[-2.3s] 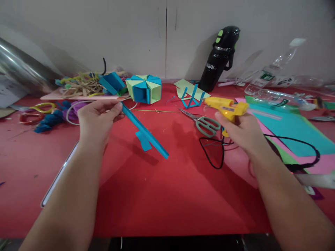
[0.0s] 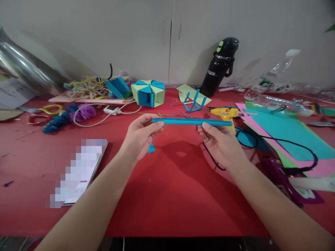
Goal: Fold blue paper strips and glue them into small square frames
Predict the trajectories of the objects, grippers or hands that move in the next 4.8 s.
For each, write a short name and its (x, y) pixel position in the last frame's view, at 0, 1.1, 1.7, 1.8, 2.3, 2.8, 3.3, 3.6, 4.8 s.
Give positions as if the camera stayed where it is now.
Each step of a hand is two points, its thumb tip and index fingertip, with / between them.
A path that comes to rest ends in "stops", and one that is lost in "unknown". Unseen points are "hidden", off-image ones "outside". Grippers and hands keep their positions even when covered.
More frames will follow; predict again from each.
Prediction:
long folded blue paper strip: (189, 122) (186, 124) (170, 112) (170, 113) (169, 115) (170, 116) (176, 126) (177, 130) (177, 143)
left hand: (164, 123)/(159, 118) (169, 125)/(163, 123) (153, 116)/(148, 112) (153, 116)/(148, 111) (154, 116)/(149, 111) (155, 117)/(149, 111) (161, 125)/(155, 119) (162, 127)/(157, 121) (158, 145)/(165, 148)
right hand: (203, 125)/(205, 124) (197, 130)/(199, 126) (189, 146)/(195, 151) (190, 146)/(198, 152) (189, 147)/(187, 152) (201, 138)/(208, 145) (198, 132)/(196, 131) (194, 134)/(190, 134) (187, 145)/(184, 148)

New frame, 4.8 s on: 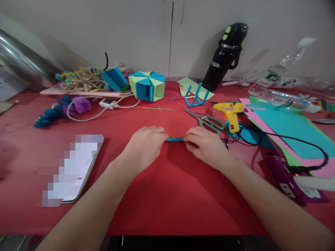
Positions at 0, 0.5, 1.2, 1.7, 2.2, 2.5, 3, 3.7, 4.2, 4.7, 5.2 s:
left hand: (157, 141)/(164, 145) (157, 145)/(165, 148) (156, 141)/(165, 144) (168, 158)/(171, 145) (172, 160)/(166, 143) (172, 162)/(166, 143) (167, 163)/(162, 143) (167, 163)/(161, 143) (163, 162)/(155, 144) (162, 161)/(158, 143) (162, 162)/(161, 145)
right hand: (187, 141)/(184, 145) (187, 144)/(186, 146) (185, 139)/(185, 140) (187, 144)/(175, 144) (187, 149)/(174, 145) (181, 153)/(172, 144) (183, 158)/(176, 142) (189, 159)/(193, 140) (195, 154)/(196, 141) (196, 155)/(194, 141) (190, 156)/(190, 143)

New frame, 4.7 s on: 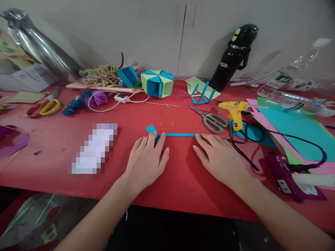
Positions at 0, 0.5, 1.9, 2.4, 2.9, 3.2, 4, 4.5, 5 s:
long folded blue paper strip: (180, 135) (179, 134) (177, 133) (176, 133) (177, 132) (178, 129) (181, 121) (188, 117) (183, 121)
small blue paper scrap: (151, 130) (151, 130) (151, 130) (156, 135) (157, 136) (160, 133) (160, 122) (145, 108) (151, 106)
left hand: (166, 149)/(164, 134) (166, 149)/(166, 136) (162, 121)/(163, 122) (155, 134)/(159, 134) (158, 132)/(162, 135) (158, 131)/(160, 132) (159, 125)/(156, 127) (144, 113)/(146, 107) (178, 108)/(177, 110)
right hand: (197, 147)/(197, 135) (192, 147)/(193, 136) (184, 132)/(180, 135) (185, 132)/(180, 136) (185, 130)/(182, 134) (189, 128)/(186, 131) (198, 121)/(196, 125) (201, 120)/(199, 123) (189, 123)/(189, 129)

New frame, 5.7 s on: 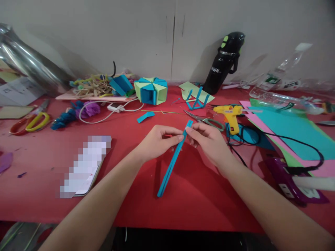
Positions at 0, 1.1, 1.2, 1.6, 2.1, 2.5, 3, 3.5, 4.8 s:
long folded blue paper strip: (174, 158) (176, 157) (176, 157) (175, 157) (176, 151) (181, 142) (197, 127) (203, 122) (206, 118)
left hand: (186, 137)/(187, 140) (189, 145)/(188, 144) (189, 145)/(189, 144) (189, 145)/(189, 144) (187, 144)/(186, 146) (186, 145)/(186, 148) (182, 148)/(184, 149) (181, 143)/(180, 139) (176, 139)/(173, 114)
right hand: (186, 127)/(189, 135) (187, 127)/(193, 139) (189, 125)/(194, 138) (189, 125)/(192, 140) (186, 128)/(191, 140) (186, 128)/(191, 139) (202, 116)/(204, 128) (208, 114)/(209, 125) (219, 107)/(220, 121)

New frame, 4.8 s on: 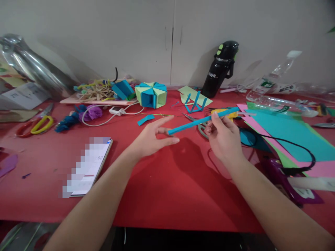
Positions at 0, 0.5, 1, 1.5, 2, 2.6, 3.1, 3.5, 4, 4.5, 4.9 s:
long folded blue paper strip: (203, 121) (200, 123) (209, 120) (201, 125) (174, 119) (184, 130) (173, 133) (167, 143) (179, 135) (178, 138) (175, 131)
left hand: (175, 141)/(172, 117) (181, 144)/(178, 128) (185, 142)/(184, 144) (177, 144)/(176, 146) (167, 120)/(164, 119) (171, 118)/(173, 121) (164, 118)/(161, 119) (167, 121)/(165, 123) (172, 126)/(172, 127) (171, 124)/(172, 136) (172, 124)/(170, 119)
right hand: (215, 111)/(216, 123) (206, 115)/(209, 127) (186, 130)/(189, 140) (188, 127)/(187, 139) (195, 123)/(189, 129) (190, 126)/(186, 127) (181, 144)/(176, 137) (175, 161)/(168, 154) (193, 125)/(185, 124) (187, 129)/(180, 127) (181, 140)/(180, 137)

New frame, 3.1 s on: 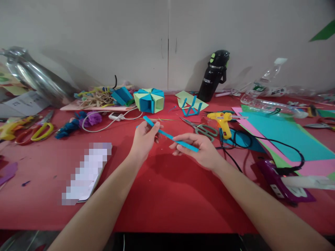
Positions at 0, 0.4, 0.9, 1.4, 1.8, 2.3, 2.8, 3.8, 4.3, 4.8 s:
long folded blue paper strip: (170, 137) (165, 147) (176, 139) (176, 142) (172, 136) (162, 139) (170, 146) (167, 150) (168, 152) (167, 157)
left hand: (161, 123)/(159, 124) (165, 126)/(163, 127) (169, 131)/(170, 132) (168, 129)/(170, 140) (169, 129)/(168, 124) (160, 123)/(159, 124) (171, 128)/(168, 128) (178, 138)/(179, 134) (179, 142)/(181, 143) (179, 142)/(181, 144)
right hand: (178, 148)/(174, 141) (173, 164)/(166, 158) (189, 129)/(182, 128) (184, 133)/(177, 131) (178, 144)/(178, 141) (178, 156)/(169, 158) (169, 149)/(171, 146) (180, 136)/(179, 137) (180, 137)/(179, 141) (182, 141)/(178, 145)

